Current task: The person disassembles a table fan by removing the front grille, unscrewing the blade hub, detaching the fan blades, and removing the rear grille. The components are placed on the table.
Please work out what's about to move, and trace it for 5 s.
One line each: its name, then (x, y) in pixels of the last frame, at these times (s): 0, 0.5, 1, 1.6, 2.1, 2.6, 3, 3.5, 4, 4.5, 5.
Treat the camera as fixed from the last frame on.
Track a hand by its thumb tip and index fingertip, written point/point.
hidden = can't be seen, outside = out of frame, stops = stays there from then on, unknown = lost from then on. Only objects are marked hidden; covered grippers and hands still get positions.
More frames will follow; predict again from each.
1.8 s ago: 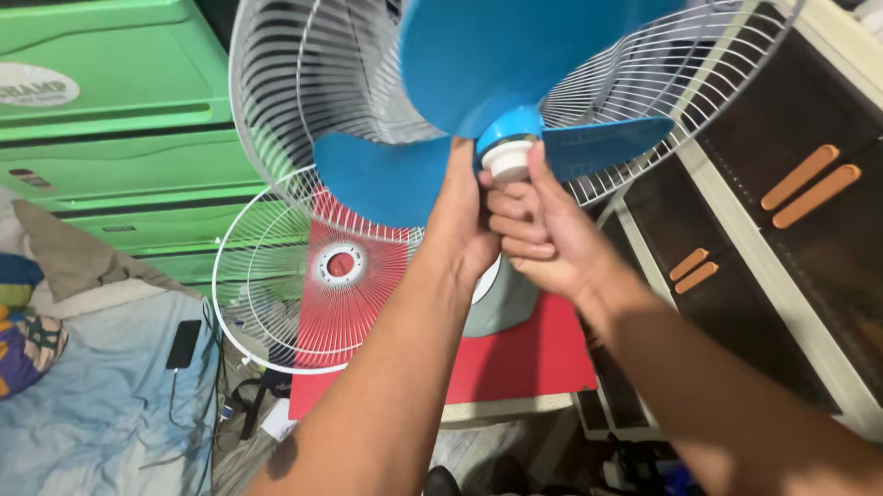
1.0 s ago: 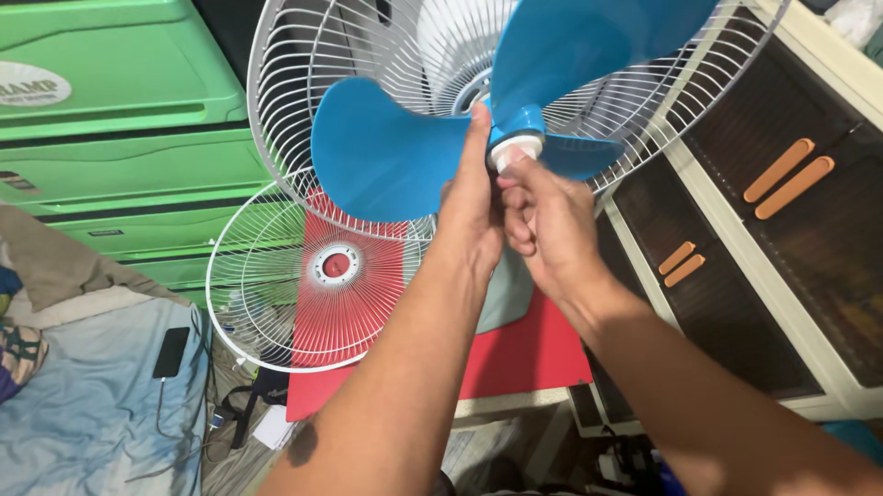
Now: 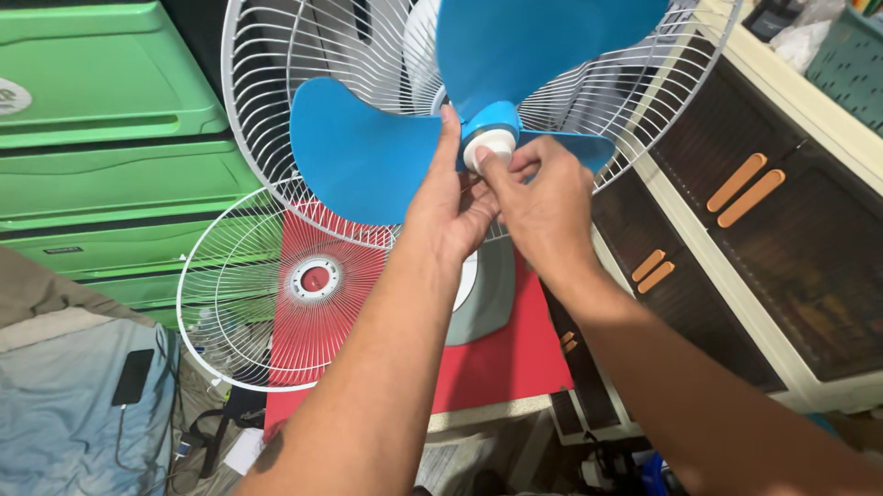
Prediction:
left hand: (441, 113)/(490, 147) (434, 113)/(493, 137) (431, 126)/(492, 146) (460, 167)/(485, 157) (447, 149)/(504, 153) (440, 112)/(505, 143) (439, 124)/(502, 139) (439, 120)/(496, 136) stops
right hand: (480, 152)/(506, 170) (468, 167)/(515, 156) (468, 155)/(524, 148) (470, 158)/(514, 155) (484, 154)/(502, 170) (505, 142)/(495, 182) (467, 160)/(517, 156) (462, 162)/(519, 152) (457, 173)/(514, 139) (465, 177)/(520, 143) (478, 144)/(504, 166)

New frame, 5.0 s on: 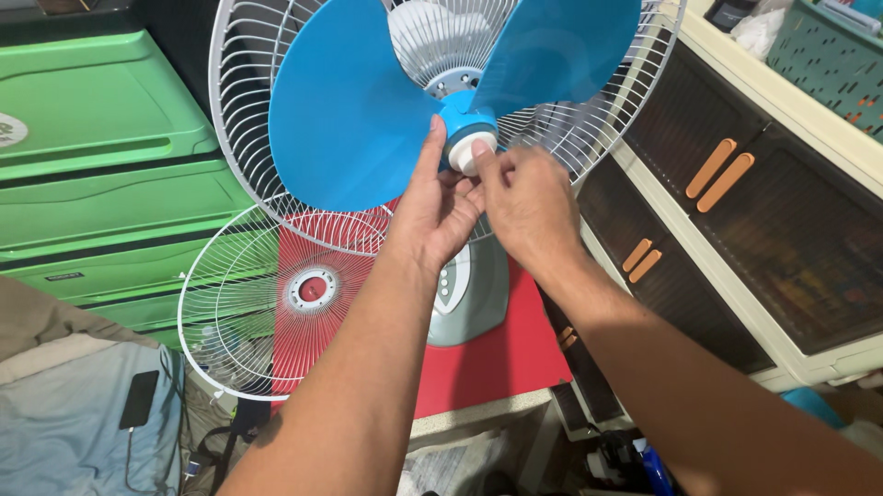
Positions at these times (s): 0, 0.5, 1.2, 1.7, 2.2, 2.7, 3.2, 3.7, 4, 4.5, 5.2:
right hand: (471, 145)/(496, 165) (475, 158)/(502, 160) (474, 171)/(499, 161) (451, 176)/(506, 134) (484, 141)/(496, 165) (451, 170)/(499, 140) (444, 180)/(504, 143) (463, 148)/(484, 175) (442, 177)/(502, 132) (461, 159)/(482, 176) (457, 165)/(493, 140)

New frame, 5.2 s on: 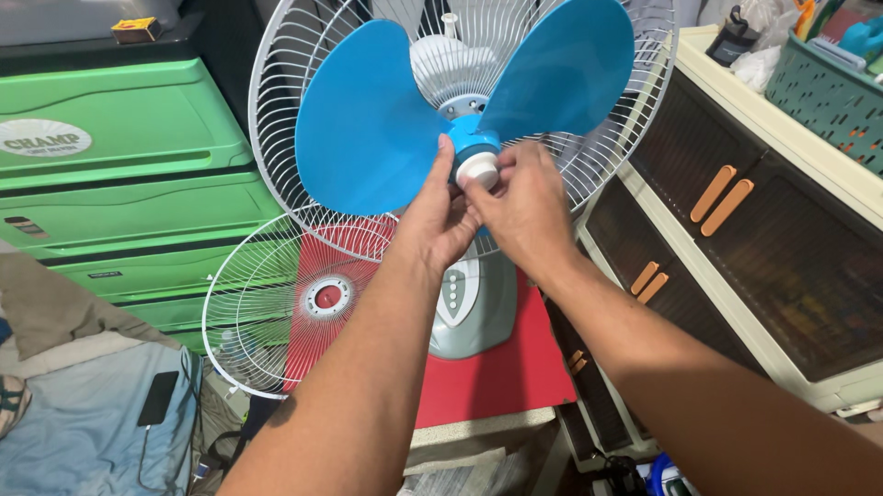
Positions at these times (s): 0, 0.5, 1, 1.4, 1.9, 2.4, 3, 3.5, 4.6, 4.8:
blue three-blade fan propeller: (472, 138) (470, 140) (472, 139) (471, 140) (472, 142) (422, 192) stops
white blade hub cap: (477, 171) (475, 175) (478, 172) (478, 174) (480, 178) (489, 202) (443, 250) (414, 258) (472, 285) (486, 310)
left hand: (438, 140)/(486, 163) (438, 139)/(486, 156) (438, 140)/(485, 164) (437, 142)/(484, 161) (437, 142)/(487, 159) (460, 173)/(481, 191) (439, 221)/(453, 224) (407, 236)/(428, 238) (406, 377)/(406, 366) (416, 386)/(417, 367)
right hand: (466, 181)/(501, 159) (462, 199)/(501, 147) (478, 173)/(508, 161) (459, 193)/(503, 148) (465, 193)/(501, 170) (493, 214)/(496, 187) (447, 266)/(441, 230) (432, 269)/(435, 218) (481, 300)/(502, 265) (487, 320)/(501, 288)

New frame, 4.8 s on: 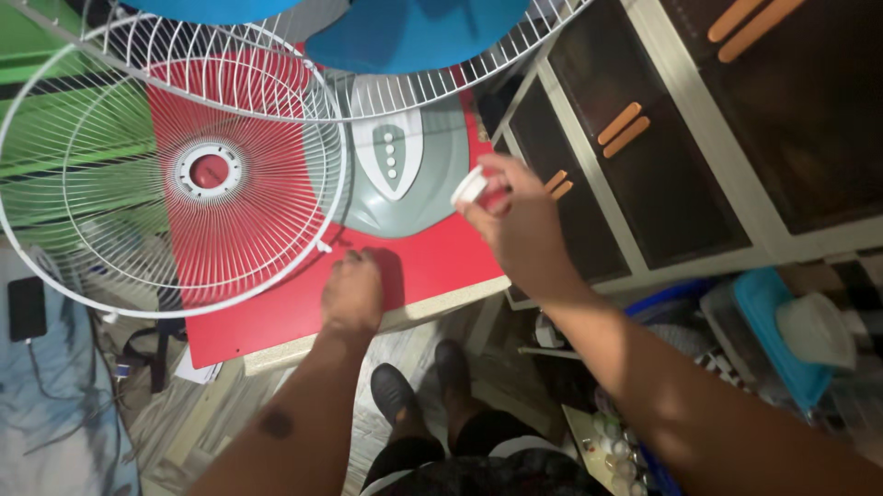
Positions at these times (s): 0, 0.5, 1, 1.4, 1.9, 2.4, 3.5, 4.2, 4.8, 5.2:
blue three-blade fan propeller: (393, 25) (393, 25) (393, 25) (393, 25) (393, 25) (393, 25) outside outside outside outside
white blade hub cap: (469, 189) (471, 198) (409, 204) (308, 231) (221, 241) (218, 244) (210, 280) hidden hidden hidden
left hand: (365, 284)/(363, 263) (348, 277)/(346, 259) (380, 206)/(371, 230) (319, 221)/(331, 230) (229, 247)/(200, 238) (249, 251)/(201, 244) outside outside outside outside
right hand: (457, 203)/(474, 157) (466, 219)/(475, 178) (414, 225)/(418, 191) (332, 251)/(327, 214) (382, 230)/(379, 197) (436, 224)/(439, 196) outside outside outside outside

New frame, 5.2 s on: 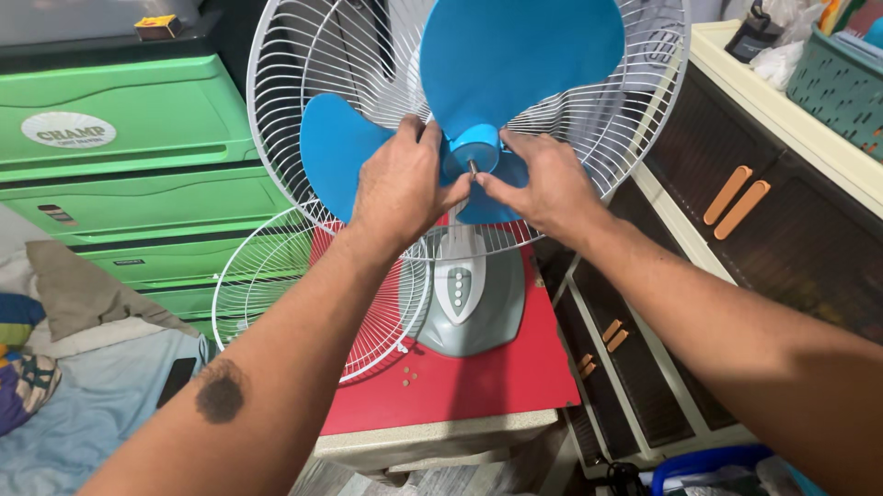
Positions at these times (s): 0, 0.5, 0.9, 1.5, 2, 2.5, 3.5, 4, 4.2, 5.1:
blue three-blade fan propeller: (475, 149) (471, 156) (470, 158) (473, 159) (481, 170) (477, 192) (460, 310) (416, 337) (398, 347) (271, 300)
left hand: (468, 180)/(432, 127) (466, 175)/(432, 141) (466, 179)/(430, 139) (474, 182)/(426, 145) (483, 192)/(435, 144) (476, 210)/(424, 153) (297, 349)/(310, 359) (396, 400)/(368, 402) (374, 426)/(367, 435) (234, 341)/(241, 345)
right hand: (482, 180)/(505, 129) (488, 170)/(504, 139) (479, 182)/(501, 145) (480, 181)/(502, 144) (486, 192)/(511, 151) (480, 208)/(506, 163) (470, 319)/(491, 284) (425, 344)/(437, 343) (411, 354)/(422, 361) (382, 345)/(389, 348)

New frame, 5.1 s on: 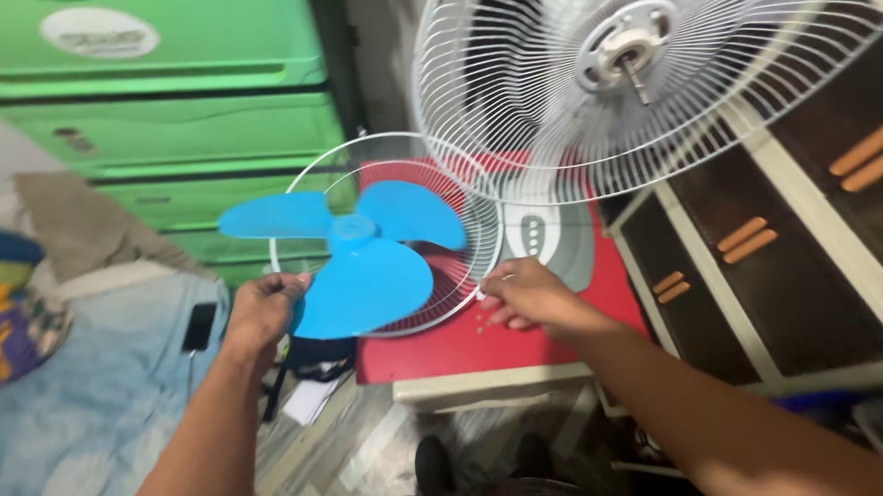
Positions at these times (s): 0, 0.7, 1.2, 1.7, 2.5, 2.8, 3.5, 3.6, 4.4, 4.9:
blue three-blade fan propeller: (352, 233) (379, 223) (382, 231) (394, 234) stops
left hand: (307, 278)/(311, 284) (358, 280)/(354, 283) (361, 286)/(355, 289) (318, 176)/(311, 176) outside outside (461, 7)/(439, 50) (435, 30)/(394, 61) (410, 57)/(409, 60) (406, 57)/(408, 64)
right hand: (484, 284)/(484, 289) (653, 180)/(639, 184) (742, 128)/(722, 152) (769, 87)/(753, 96) outside outside/(789, 14) (641, 11)/(599, 67) (636, 11)/(600, 55) (628, 12)/(586, 60) (596, 47)/(648, 34)

